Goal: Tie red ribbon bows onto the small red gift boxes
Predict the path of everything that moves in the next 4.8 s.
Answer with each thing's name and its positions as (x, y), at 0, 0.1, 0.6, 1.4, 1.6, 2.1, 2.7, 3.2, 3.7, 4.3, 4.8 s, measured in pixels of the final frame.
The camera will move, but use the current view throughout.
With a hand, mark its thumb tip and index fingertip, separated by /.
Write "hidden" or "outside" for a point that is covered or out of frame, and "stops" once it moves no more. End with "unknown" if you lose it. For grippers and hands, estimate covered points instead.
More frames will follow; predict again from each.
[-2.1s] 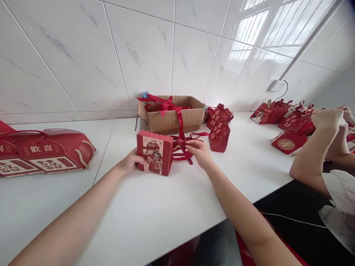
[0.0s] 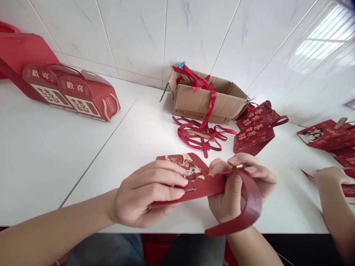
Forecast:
red gift box with couple illustration: (189, 177) (188, 172) (185, 206) (174, 187) (171, 176) (186, 169) (191, 168) (186, 170) stops
dark red leather strap handle: (251, 207) (217, 188) (169, 187) (152, 163) (152, 154) (175, 137) (189, 140) (181, 140) (180, 140) stops
left hand: (175, 198)/(188, 201) (176, 190)/(191, 192) (177, 182)/(176, 181) (176, 166)/(170, 162) (174, 156)/(167, 150) (188, 144)/(174, 141) (184, 153)/(184, 149) (182, 151)/(173, 147) (179, 151)/(183, 152) (181, 154)/(182, 153) (180, 157)/(182, 155)
right hand: (231, 170)/(244, 172) (224, 164)/(231, 162) (192, 170)/(195, 166) (202, 163)/(192, 163) (187, 173)/(188, 154) (201, 150)/(202, 142) (203, 149)/(202, 141) (195, 158)/(196, 147) (194, 159)/(195, 146) stops

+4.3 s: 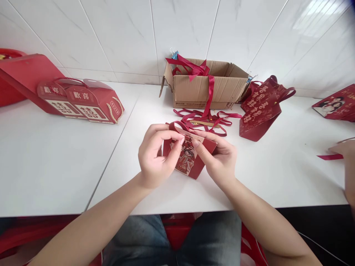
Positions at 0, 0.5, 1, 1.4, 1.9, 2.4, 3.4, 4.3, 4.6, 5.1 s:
red gift box with couple illustration: (187, 154) (188, 155) (187, 155) (187, 156) (187, 156) (187, 160) (187, 162) (189, 161) (187, 166) (183, 173)
dark red leather strap handle: (176, 128) (177, 127) (178, 128) (179, 132) (181, 130) (184, 132) (186, 129) (183, 131) (179, 142) (183, 144)
left hand: (182, 140)/(182, 138) (182, 143)/(182, 140) (181, 144)/(181, 141) (183, 144)/(175, 139) (186, 140)/(163, 122) (190, 144)/(171, 125) (186, 143)/(190, 136) (190, 145)/(182, 122) (185, 144)/(185, 147) (186, 149)/(189, 154)
right hand: (195, 143)/(193, 133) (194, 144)/(193, 133) (194, 144)/(192, 133) (194, 145)/(192, 134) (196, 144)/(195, 136) (191, 148)/(197, 139) (196, 145)/(206, 137) (196, 145)/(206, 138) (189, 156)/(196, 142) (185, 162)/(193, 144)

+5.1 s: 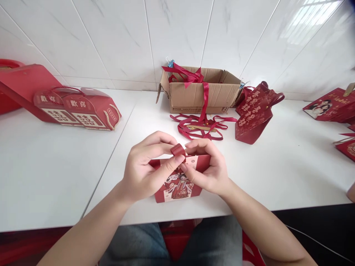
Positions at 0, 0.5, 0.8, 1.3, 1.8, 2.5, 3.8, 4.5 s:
red gift box with couple illustration: (179, 180) hidden (179, 185) hidden hidden hidden hidden (252, 121)
dark red leather strap handle: (178, 151) (180, 149) (184, 155) (192, 142) (184, 144) (186, 146) (199, 143) (270, 99)
left hand: (181, 155)/(184, 160) (179, 157)/(179, 139) (181, 162)/(181, 159) (184, 150)/(182, 140) (185, 150)/(177, 141) (185, 149)/(177, 146) (186, 150)/(175, 133) (191, 158)/(191, 151)
right hand: (181, 169)/(188, 150) (186, 165)/(185, 161) (186, 168)/(183, 161) (194, 152)/(193, 149) (185, 157)/(190, 149) (187, 157)/(188, 155) (194, 176)/(193, 153) (245, 130)/(259, 124)

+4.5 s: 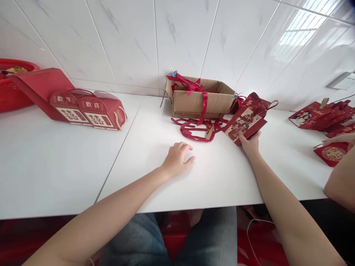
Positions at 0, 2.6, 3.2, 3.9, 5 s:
red gift box with couple illustration: (244, 125) (250, 112) stops
red satin ribbon: hidden (226, 153) (231, 164) (217, 136) (214, 141)
left hand: (192, 157)/(192, 151) (168, 155)/(170, 131) (169, 155)/(168, 124) (168, 157)/(167, 125) (167, 158)/(165, 124)
right hand: (238, 134)/(250, 129) (234, 164)/(228, 159) (194, 168)/(193, 166) (216, 119)/(220, 124) (204, 127)/(206, 129)

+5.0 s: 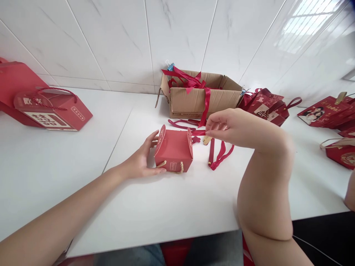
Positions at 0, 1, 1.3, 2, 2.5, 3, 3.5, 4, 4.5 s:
red satin ribbon: (221, 153) (221, 154) (216, 156) (214, 160) (193, 130) (191, 133) (171, 128) (170, 128) (166, 130)
left hand: (164, 171)/(160, 130) (165, 172)/(162, 130) (162, 173)/(160, 130) (185, 135)/(182, 135) (166, 107)/(159, 117) (153, 147)/(142, 152) (148, 146)/(136, 152) (149, 145)/(136, 152) (151, 145)/(138, 152)
right hand: (208, 135)/(210, 137) (205, 135)/(207, 137) (199, 136)/(198, 138) (197, 136)/(192, 138) (177, 105)/(184, 122) (179, 116)/(184, 127) (171, 124)/(173, 134) (172, 123)/(174, 134) (166, 126)/(170, 137)

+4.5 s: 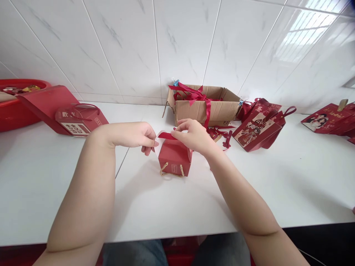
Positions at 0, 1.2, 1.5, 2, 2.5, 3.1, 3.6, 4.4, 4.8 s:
small red gift box with gold rope handles: (175, 157) (176, 156) (176, 156) (174, 155) (188, 161) (177, 154) stops
red satin ribbon: (172, 136) hidden hidden (139, 124) (162, 119) (171, 105) (178, 103) (183, 106) (193, 110)
right hand: (172, 133)/(175, 142) (183, 125)/(186, 128) (188, 143)/(200, 146) (197, 149)/(200, 152) (196, 113)/(189, 120) (190, 112)/(185, 101) (195, 110)/(191, 108) (182, 116)/(179, 98) (193, 101)/(185, 101)

